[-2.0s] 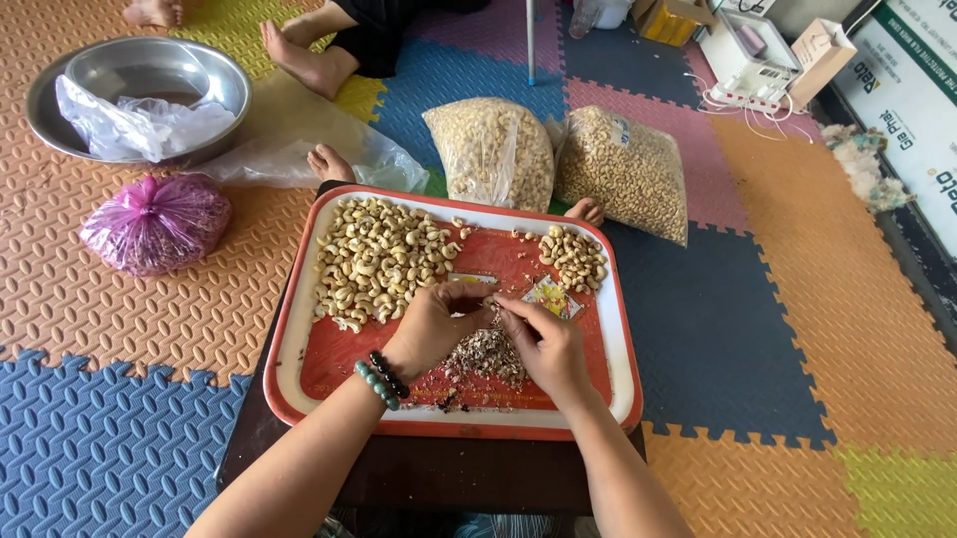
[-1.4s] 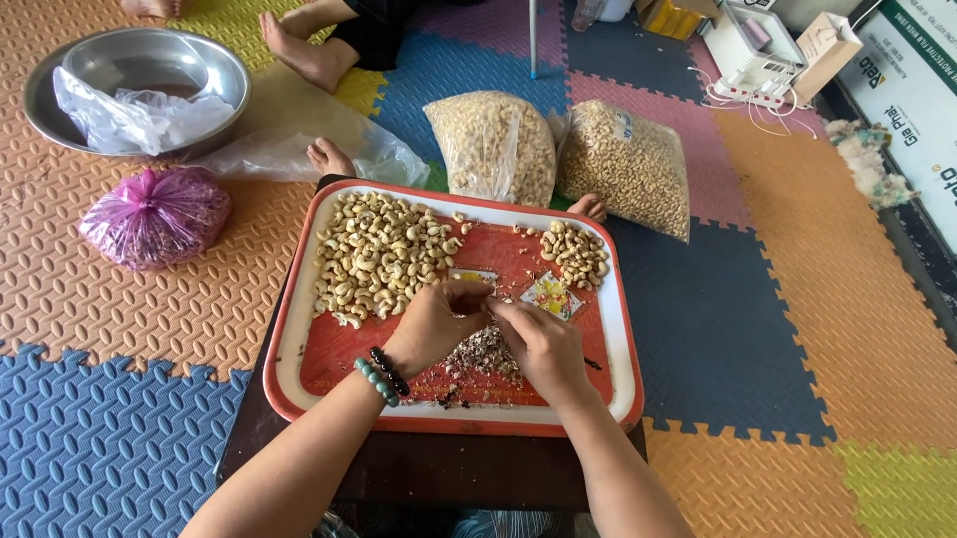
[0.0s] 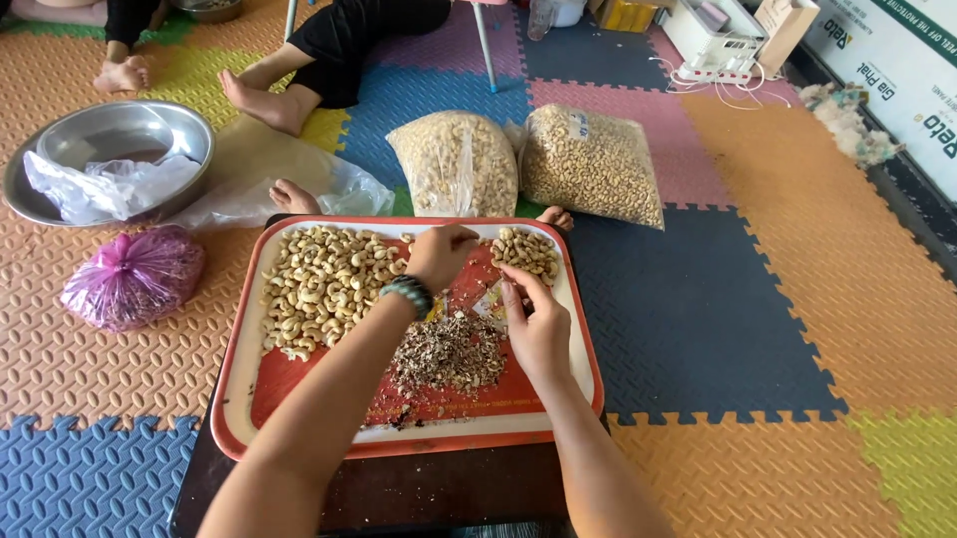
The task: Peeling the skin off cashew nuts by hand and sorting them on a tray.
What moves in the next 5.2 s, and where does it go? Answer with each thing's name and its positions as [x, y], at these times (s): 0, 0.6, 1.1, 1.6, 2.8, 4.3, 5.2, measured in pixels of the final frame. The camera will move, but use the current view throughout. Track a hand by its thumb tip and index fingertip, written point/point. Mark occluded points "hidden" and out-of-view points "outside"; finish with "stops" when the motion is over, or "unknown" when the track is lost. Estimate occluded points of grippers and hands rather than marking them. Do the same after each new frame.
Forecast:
cashew nut: [481, 241] [433, 310] stops
small peeling knife: [522, 297] [471, 333] [468, 337] [475, 329] [472, 342] stops
left hand: [472, 248]/[474, 242] [431, 315]/[433, 307] [425, 317]/[429, 313] [434, 321]/[436, 315] stops
right hand: [503, 286]/[499, 271] [447, 322]/[441, 303] [441, 324]/[435, 315] [449, 319]/[445, 322] [441, 329]/[439, 326] [447, 330]/[443, 325] [444, 328]/[437, 316]

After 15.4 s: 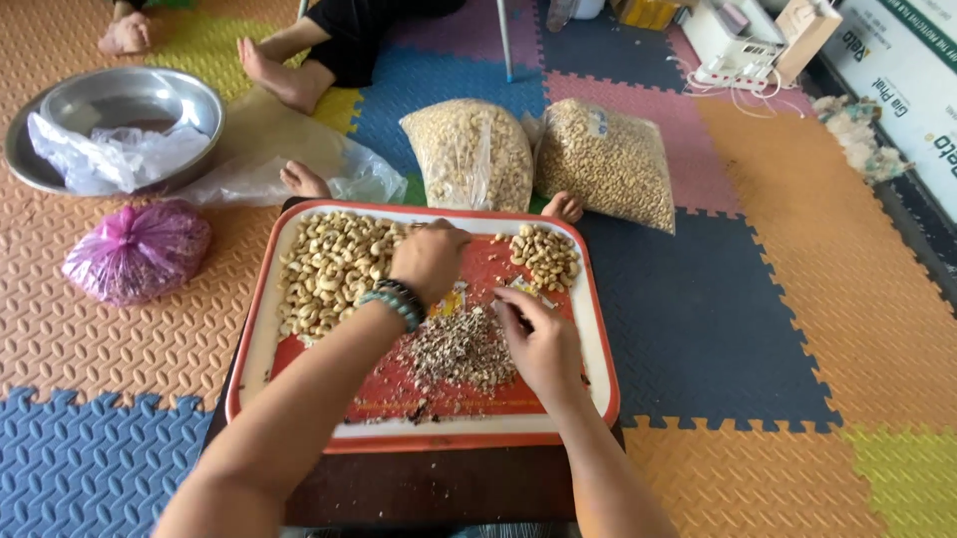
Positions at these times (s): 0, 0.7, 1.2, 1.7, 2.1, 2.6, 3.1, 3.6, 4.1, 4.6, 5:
cashew nut: [499, 238] [476, 277] [442, 309] [439, 314] [436, 317] stops
small peeling knife: [520, 318] [530, 313] [482, 337] [477, 340] stops
left hand: [460, 248]/[466, 247] [476, 291]/[475, 271] [445, 323]/[441, 306] [443, 329]/[439, 316] [439, 330]/[436, 317] [439, 334]/[434, 322] [433, 330]/[434, 312] [435, 330]/[433, 315] [438, 333]/[436, 317] [436, 329]/[436, 315] [435, 325]/[433, 311]
right hand: [503, 307]/[497, 289] [506, 295]/[504, 269] [453, 326]/[448, 305] [455, 322]/[444, 307] [451, 334]/[442, 312] [449, 334]/[439, 314] [446, 332]/[438, 310] [444, 334]/[438, 309] [446, 333]/[439, 308] [451, 324]/[443, 304] [445, 332]/[436, 314]

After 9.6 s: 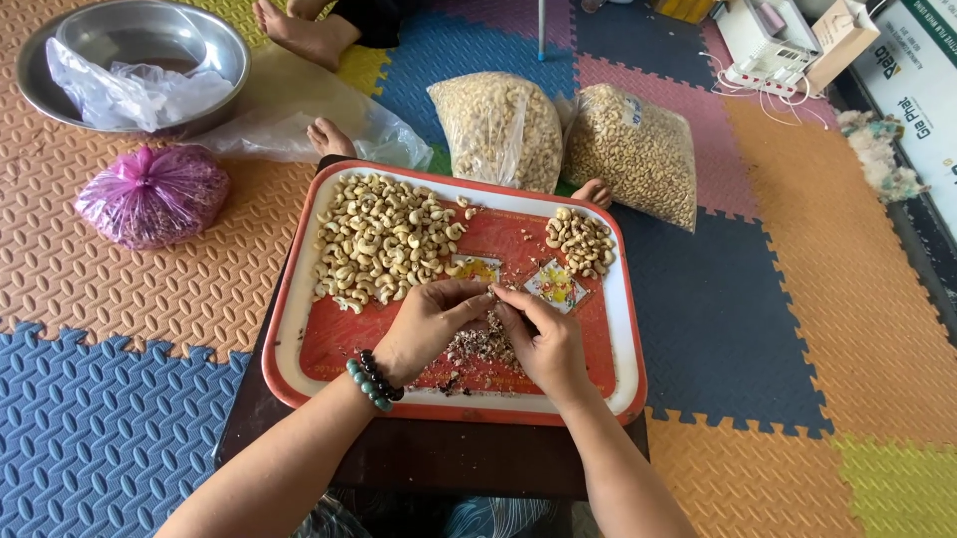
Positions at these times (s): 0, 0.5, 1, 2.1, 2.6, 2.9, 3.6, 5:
cashew nut: [492, 290] [490, 292] [491, 292] [486, 301] [413, 265] hidden hidden hidden
cashew nut: hidden hidden hidden hidden hidden hidden [521, 247] [493, 288]
small peeling knife: [528, 321] [527, 323] [527, 322] [527, 325] [519, 324] [524, 340] [572, 299] [527, 318]
left hand: [483, 301]/[488, 291] [480, 300]/[488, 293] [483, 302]/[485, 290] [475, 295]/[485, 295] [426, 257]/[429, 235] [525, 249]/[533, 250] [514, 243]/[517, 238] [486, 296]/[492, 276]
right hand: [500, 306]/[494, 287] [499, 305]/[492, 287] [501, 309]/[494, 286] [499, 307]/[489, 293] [496, 320]/[488, 303] [502, 341]/[493, 323] [551, 288]/[546, 266] [498, 305]/[498, 282]

